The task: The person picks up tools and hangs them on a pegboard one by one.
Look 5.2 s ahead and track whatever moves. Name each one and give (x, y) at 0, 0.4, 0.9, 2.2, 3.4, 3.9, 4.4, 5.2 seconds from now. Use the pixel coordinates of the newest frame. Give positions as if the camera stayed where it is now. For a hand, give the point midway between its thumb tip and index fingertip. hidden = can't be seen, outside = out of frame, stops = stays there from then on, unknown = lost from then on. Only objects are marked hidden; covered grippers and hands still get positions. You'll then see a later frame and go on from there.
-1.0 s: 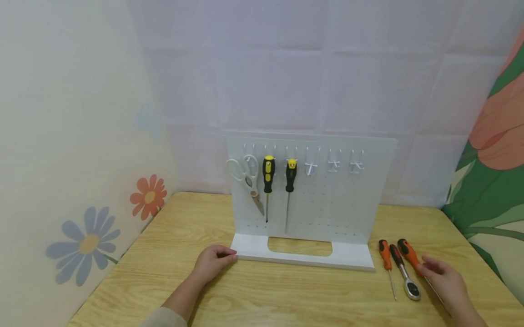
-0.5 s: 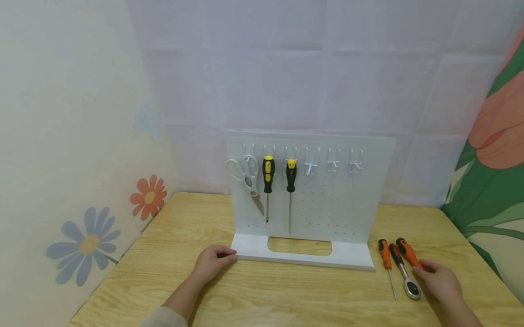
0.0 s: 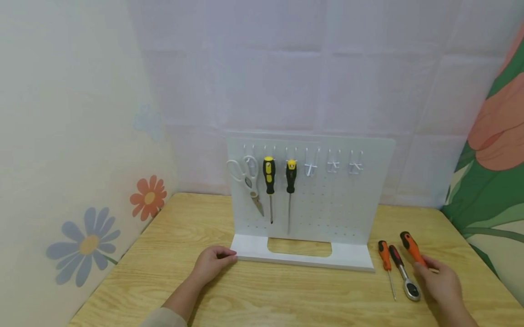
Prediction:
large orange and black screwdriver: (422, 263) (413, 251) (394, 240) (327, 216) (316, 200) (314, 197) (308, 194) (308, 193)
right hand: (398, 255) (390, 246) (371, 233) (306, 209) (296, 196) (295, 192) (292, 191) (308, 198)

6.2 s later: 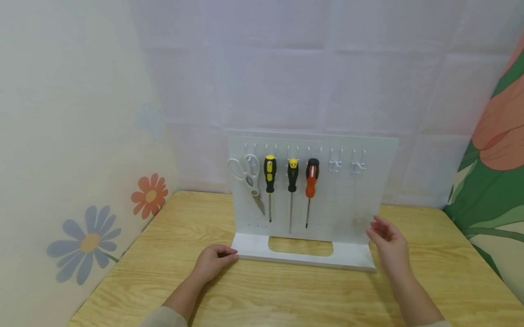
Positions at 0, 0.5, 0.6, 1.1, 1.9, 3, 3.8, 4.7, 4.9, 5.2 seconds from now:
ratchet wrench with red and black handle: (405, 273) (405, 273) (405, 273) (405, 273) (404, 271) (406, 254) (383, 226) (344, 195) (341, 195) (340, 196)
right hand: (353, 222) (378, 234) (383, 238) (389, 254) (383, 264) (385, 249) (365, 222) (327, 193) stops

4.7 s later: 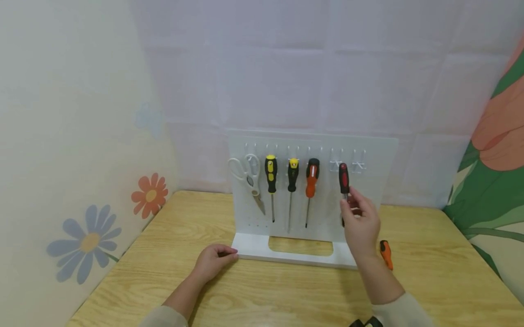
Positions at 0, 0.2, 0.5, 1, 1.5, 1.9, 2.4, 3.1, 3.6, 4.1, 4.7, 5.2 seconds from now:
ratchet wrench with red and black handle: (345, 195) (342, 194) (341, 196) (342, 196) (344, 194) (345, 195) (341, 195) (338, 195) (337, 192) (334, 189) stops
right hand: (327, 193) (325, 193) (324, 193) (325, 194) (326, 193) (328, 193) (324, 193) (322, 192) (320, 190) (318, 187) (319, 186) (333, 198)

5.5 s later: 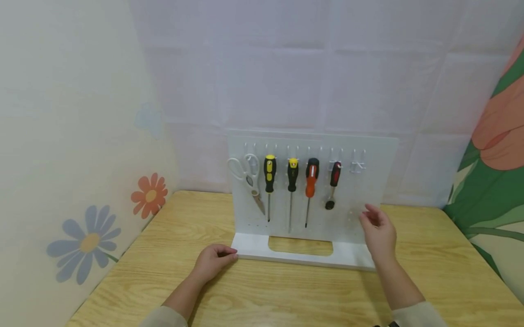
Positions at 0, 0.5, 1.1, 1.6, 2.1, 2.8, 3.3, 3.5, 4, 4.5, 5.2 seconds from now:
small orange and black screwdriver: (389, 267) (389, 267) (389, 267) (389, 266) (391, 266) (383, 245) (376, 230) (375, 222) (375, 202) (373, 199) (366, 195)
right hand: (344, 209) (368, 226) (372, 246) (369, 251) (367, 254) (362, 237) (355, 220) (353, 210) (354, 192) (352, 186) (346, 185)

